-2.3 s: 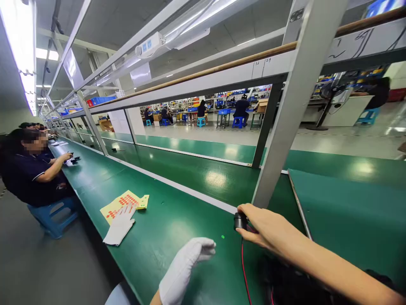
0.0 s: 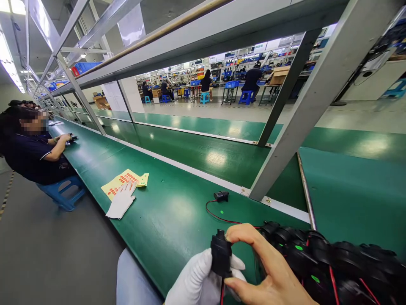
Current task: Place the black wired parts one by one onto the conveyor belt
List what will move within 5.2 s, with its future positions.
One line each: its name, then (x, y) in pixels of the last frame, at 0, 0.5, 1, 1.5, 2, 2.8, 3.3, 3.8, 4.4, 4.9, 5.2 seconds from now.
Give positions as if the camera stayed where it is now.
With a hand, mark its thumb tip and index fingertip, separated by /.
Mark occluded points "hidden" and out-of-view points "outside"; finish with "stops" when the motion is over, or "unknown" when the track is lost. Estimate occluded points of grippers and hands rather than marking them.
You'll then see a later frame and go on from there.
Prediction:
black wired part: (221, 254) (224, 264) (226, 254) (218, 243) (227, 243) (211, 206) (182, 210) (175, 209) (179, 208) (179, 209) (182, 211)
left hand: (216, 247)/(227, 241) (233, 278)/(232, 249) (232, 271)/(218, 239) (208, 231)/(237, 276) (226, 243)/(232, 255) (223, 208)/(219, 217) (200, 208)/(192, 218) (195, 205)/(187, 214) (198, 203)/(189, 212) (199, 203)/(190, 213) (202, 206)/(191, 215)
right hand: (230, 269)/(229, 247) (229, 279)/(219, 244) (243, 264)/(227, 247) (228, 233)/(220, 241) (226, 230)/(233, 245) (217, 251)/(225, 258) (203, 246)/(207, 258) (200, 243)/(209, 253) (209, 242)/(211, 258) (207, 246)/(209, 261) (211, 246)/(213, 262)

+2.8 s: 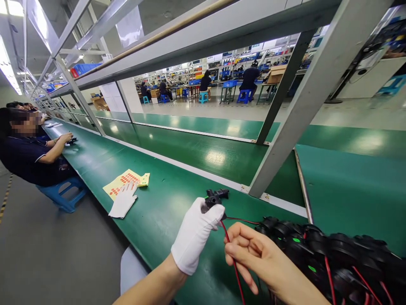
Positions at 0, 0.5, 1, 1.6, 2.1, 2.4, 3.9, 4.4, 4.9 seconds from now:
black wired part: (213, 202) (186, 206) (179, 205) (183, 204) (183, 205) (186, 207) (181, 208) (157, 170) (164, 153)
left hand: (224, 203)/(220, 212) (202, 204)/(195, 214) (197, 202)/(190, 210) (201, 200)/(192, 208) (202, 199)/(193, 209) (204, 202)/(194, 211) (201, 201)/(192, 211) (157, 162)/(166, 168) unknown
right hand: (219, 244)/(227, 251) (206, 240)/(210, 251) (203, 238)/(212, 246) (211, 237)/(214, 251) (209, 240)/(212, 253) (214, 240)/(216, 254) (207, 242)/(212, 257) unknown

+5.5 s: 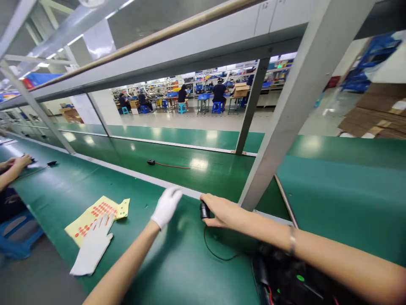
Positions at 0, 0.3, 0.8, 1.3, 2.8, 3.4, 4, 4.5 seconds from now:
black wired part: (205, 210) (213, 287) outside outside (172, 164) (171, 183) stops
black wired part: hidden hidden hidden hidden hidden hidden (261, 245) (216, 271)
left hand: (181, 189)/(181, 185) outside/(229, 279) outside (201, 295)/outside (155, 251)/(162, 236) (142, 239)/(148, 229) (217, 282)/(226, 277) (218, 265)/(229, 264)
right hand: (203, 220)/(200, 209) (226, 284)/(202, 272) outside outside/(222, 298) (178, 165)/(178, 163) (214, 215)/(214, 208) (255, 244)/(253, 235) (232, 279)/(207, 258)

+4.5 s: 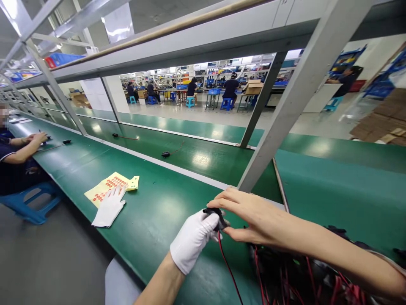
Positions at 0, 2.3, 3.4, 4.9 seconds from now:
black wired part: (216, 219) (193, 241) (201, 252) (198, 237)
left hand: (219, 211)/(226, 216) (190, 253)/(190, 231) unknown

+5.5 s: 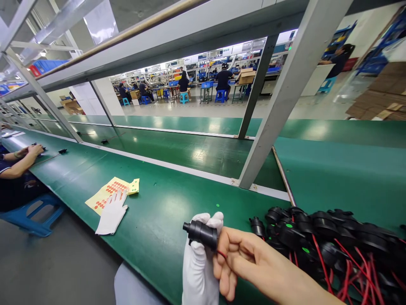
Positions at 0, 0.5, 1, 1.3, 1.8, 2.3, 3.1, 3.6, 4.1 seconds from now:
black wired part: (201, 234) (207, 236) (183, 214) (194, 218) (208, 231) (210, 232) (219, 252) (231, 253) (206, 249)
left hand: (198, 238)/(206, 222) (200, 241)/(208, 220) (178, 209)/(184, 207) (187, 213)/(197, 210) (197, 226)/(221, 224) (202, 221)/(221, 225) (237, 272)/(232, 242) (231, 266)/(237, 245) (209, 242)/(229, 248)
right hand: (214, 259)/(223, 264) (226, 264)/(228, 265) (234, 274)/(235, 294) (222, 251)/(225, 278) (219, 243)/(208, 215) (222, 241)/(210, 220) (245, 254)/(229, 255) (237, 254)/(243, 238) (225, 261)/(214, 229)

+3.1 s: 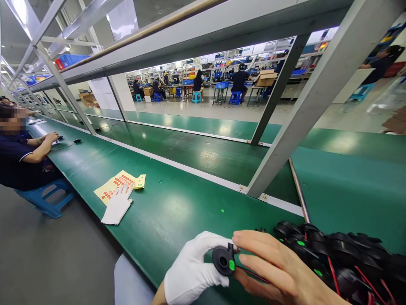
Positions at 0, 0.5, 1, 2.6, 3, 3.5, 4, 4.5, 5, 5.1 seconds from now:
black wired part: (224, 259) (226, 268) (195, 261) (156, 151) stops
black wired part: hidden hidden hidden hidden (243, 219) (236, 254) (238, 257) (231, 247) (226, 234) (220, 229)
left hand: (239, 282)/(236, 251) (234, 275)/(241, 254) (212, 247)/(232, 256) (212, 245)/(220, 247) (223, 226)/(229, 221) (254, 267)/(244, 254) (235, 246)/(246, 268) (215, 233)/(247, 259) (220, 231)/(239, 246) (217, 227)/(232, 238)
right hand: (249, 265)/(233, 263) (240, 263)/(249, 248) (227, 269)/(218, 235) (239, 212)/(240, 206) (242, 217)/(242, 218) (252, 268)/(242, 248) (243, 270)/(239, 251) (230, 255)/(235, 243) (241, 237)/(242, 235) (242, 245)/(246, 259)

